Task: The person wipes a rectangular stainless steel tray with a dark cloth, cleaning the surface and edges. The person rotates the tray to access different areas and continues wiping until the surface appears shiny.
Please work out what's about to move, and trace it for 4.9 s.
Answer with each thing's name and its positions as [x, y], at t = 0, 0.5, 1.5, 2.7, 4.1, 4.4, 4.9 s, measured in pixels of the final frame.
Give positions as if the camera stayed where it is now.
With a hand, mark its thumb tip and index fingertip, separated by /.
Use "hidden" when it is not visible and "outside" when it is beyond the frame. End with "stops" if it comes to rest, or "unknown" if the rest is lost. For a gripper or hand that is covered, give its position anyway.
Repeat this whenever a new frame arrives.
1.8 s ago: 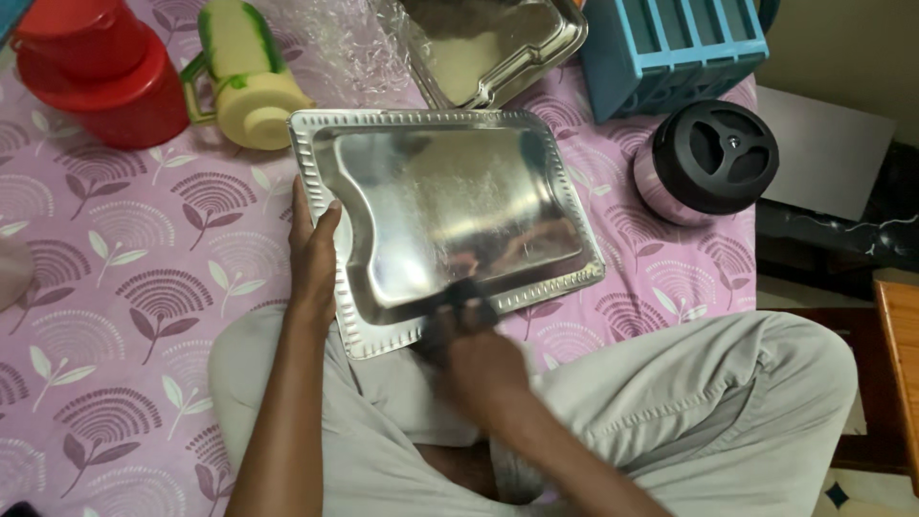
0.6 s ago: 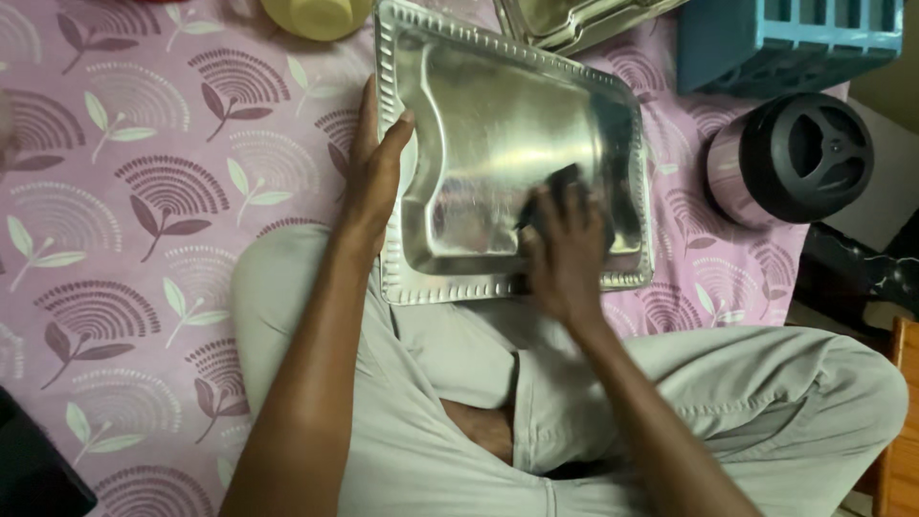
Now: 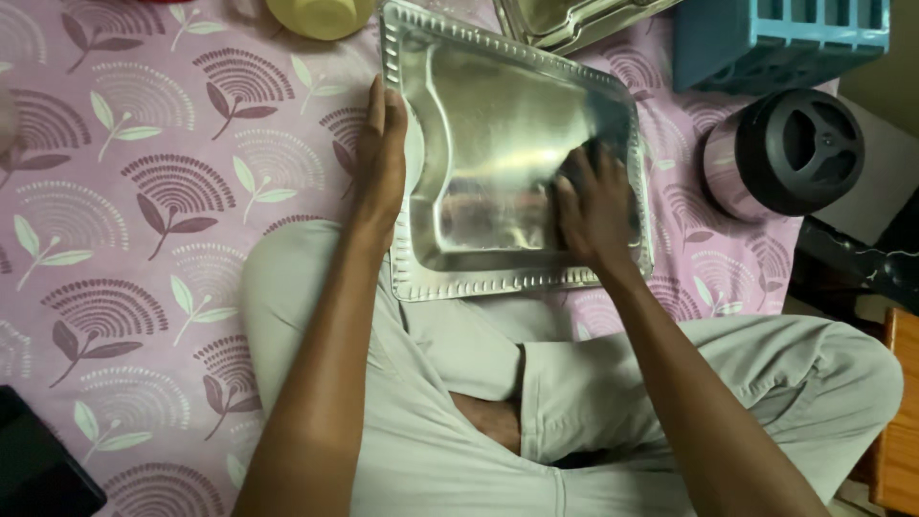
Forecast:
rectangular stainless steel tray: [514, 164] [523, 167] [526, 167] [548, 227] [741, 208] [701, 142] [660, 114]
dark cloth: [592, 180] [453, 232] [458, 187] [453, 50] [840, 167] [768, 105] [846, 105]
left hand: [396, 93]/[379, 74] [386, 101]/[384, 86] [341, 114]/[437, 112] [432, 141]/[442, 135] [641, 166]/[625, 170] [549, 53]/[529, 88] [456, 16]/[457, 62]
right hand: [559, 182]/[575, 148] [411, 291]/[400, 239] [409, 229]/[407, 169] [434, 83]/[443, 43] outside/[840, 109] [818, 48]/[798, 70] [898, 38]/[878, 96]

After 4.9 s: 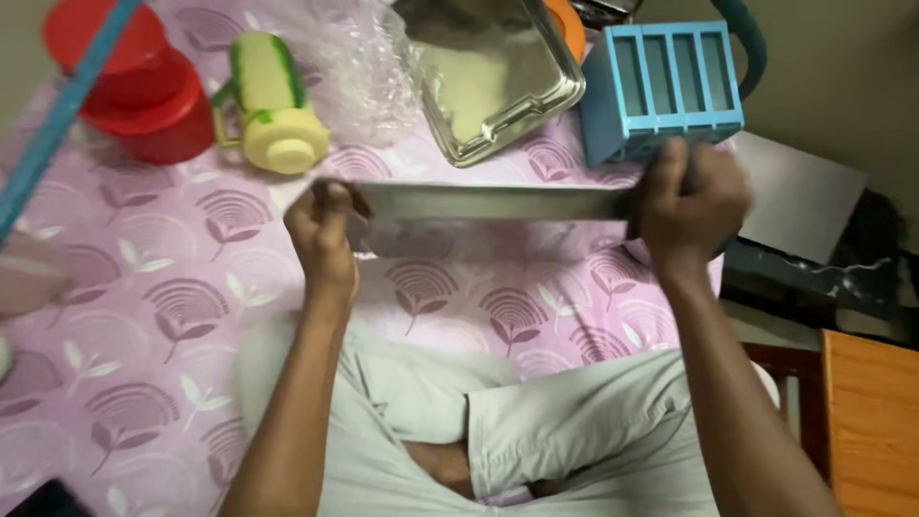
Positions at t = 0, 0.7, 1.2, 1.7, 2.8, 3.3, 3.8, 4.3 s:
rectangular stainless steel tray: [503, 218] [499, 217] [524, 210] [534, 209] [521, 205] [520, 195] [559, 160] [534, 176]
dark cloth: [653, 194] [471, 195] [669, 182] [505, 161] [633, 172] [679, 178] [671, 98] [720, 137]
left hand: [335, 178]/[351, 199] [304, 198]/[357, 223] [415, 181]/[417, 171] [433, 158]/[432, 164] [428, 163]/[425, 172] [375, 141]/[381, 144] [500, 140]/[520, 101] [407, 96]/[435, 73]
right hand: [667, 149]/[678, 184] [450, 211]/[470, 181] [645, 165]/[659, 176] [488, 170]/[507, 153] [610, 164]/[631, 166] [678, 150]/[686, 161] [762, 45]/[710, 88] [806, 90]/[747, 102]

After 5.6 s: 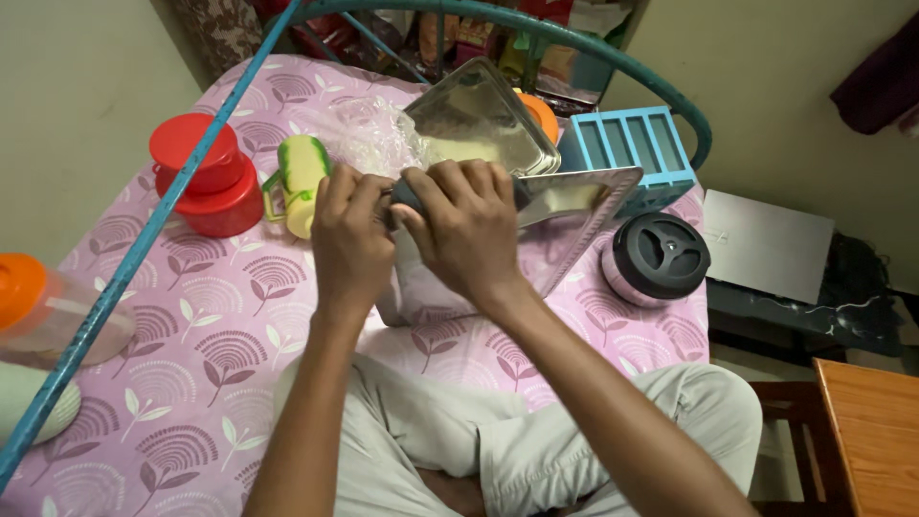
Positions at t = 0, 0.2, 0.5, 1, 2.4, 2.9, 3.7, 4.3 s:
rectangular stainless steel tray: [488, 244] [483, 256] [516, 240] [513, 235] [419, 265] [434, 260] [470, 246] [473, 250]
dark cloth: [431, 194] [554, 187] [654, 203] [553, 153] [479, 210] [531, 208] [498, 203] [512, 203]
left hand: [387, 203]/[393, 189] [393, 196]/[399, 184] [423, 232]/[416, 210] [415, 245]/[424, 234] [349, 252]/[327, 241] [365, 230]/[349, 234] [418, 219]/[396, 220] [415, 217]/[398, 217]
right hand: [408, 210]/[424, 182] [543, 173]/[559, 180] [673, 165]/[675, 192] [558, 131]/[565, 123] [428, 223]/[436, 199] [523, 214]/[522, 193] [491, 222]/[494, 181] [490, 232]/[511, 195]

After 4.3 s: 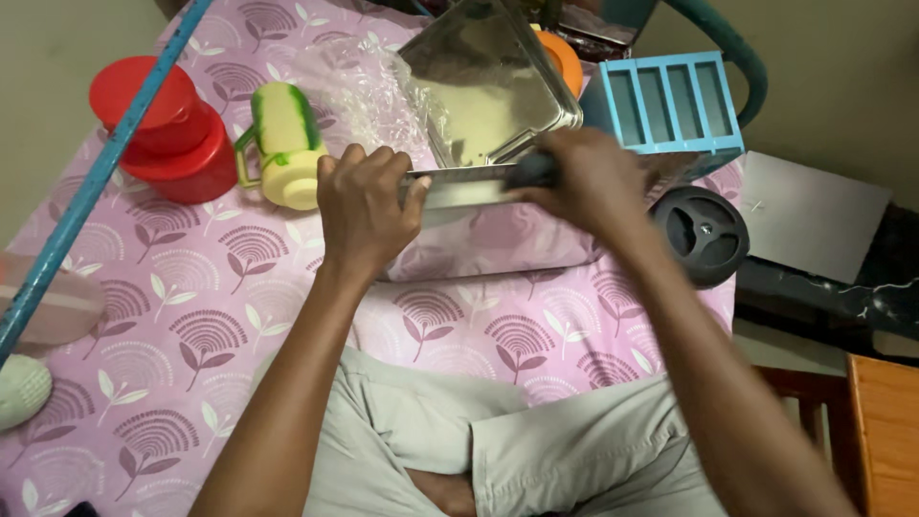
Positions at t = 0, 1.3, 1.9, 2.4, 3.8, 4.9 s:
rectangular stainless steel tray: [488, 223] [499, 214] [501, 221] stops
dark cloth: [537, 169] [455, 171] [532, 166] [609, 182] [453, 170] [539, 199]
right hand: [509, 201]/[537, 159] [439, 179]/[467, 158] [512, 157]/[541, 156] [610, 159]/[627, 161] [441, 184]/[465, 155] [541, 225]/[560, 178]

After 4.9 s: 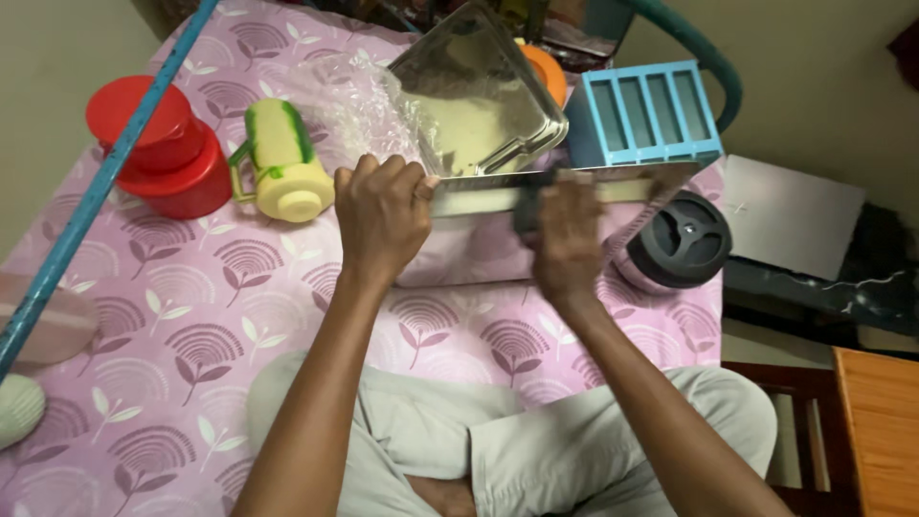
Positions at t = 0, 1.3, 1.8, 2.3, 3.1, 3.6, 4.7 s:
rectangular stainless steel tray: [503, 227] [537, 212] [512, 222] [512, 224] [506, 222] [506, 236] [499, 231]
dark cloth: [536, 204] [494, 211] [563, 169] [557, 174] [550, 177] [517, 213] [651, 179]
left hand: [431, 178]/[421, 186] [485, 207]/[466, 202] [492, 215]/[460, 209] [496, 221]/[462, 210] [504, 221]/[458, 209] [499, 225]/[463, 209] [408, 191]/[419, 187]
right hand: [538, 229]/[555, 184] [440, 259]/[501, 197] [554, 194]/[588, 163] [562, 155]/[602, 142] [556, 150]/[602, 138] [519, 183]/[564, 159] [639, 185]/[686, 143]

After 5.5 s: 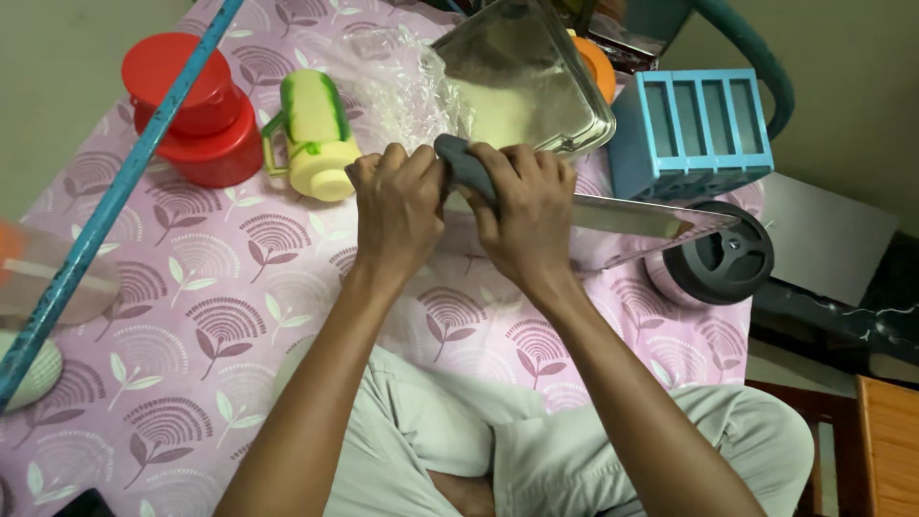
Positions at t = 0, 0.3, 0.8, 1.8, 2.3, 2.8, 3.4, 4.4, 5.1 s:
rectangular stainless steel tray: [531, 230] [533, 224] [553, 218] [563, 221] [553, 218] [549, 221] [558, 220] [540, 217] [547, 211]
dark cloth: [467, 169] [602, 184] [656, 176] [721, 182] [579, 165] [660, 185] [523, 179] [665, 196] [671, 191]
left hand: [434, 183]/[441, 178] [456, 183]/[460, 178] [480, 177]/[489, 168] [491, 165]/[489, 164] [484, 160]/[486, 158] [486, 173]/[487, 166] [483, 180]/[486, 169] [492, 169]/[481, 169] [499, 155]/[486, 157]
right hand: [470, 193]/[478, 146] [599, 195]/[610, 174] [644, 186]/[663, 157] [710, 192]/[726, 170] [569, 191]/[589, 148] [641, 185]/[656, 165] [532, 222]/[543, 163] [649, 208]/[667, 190] [648, 202]/[697, 170]

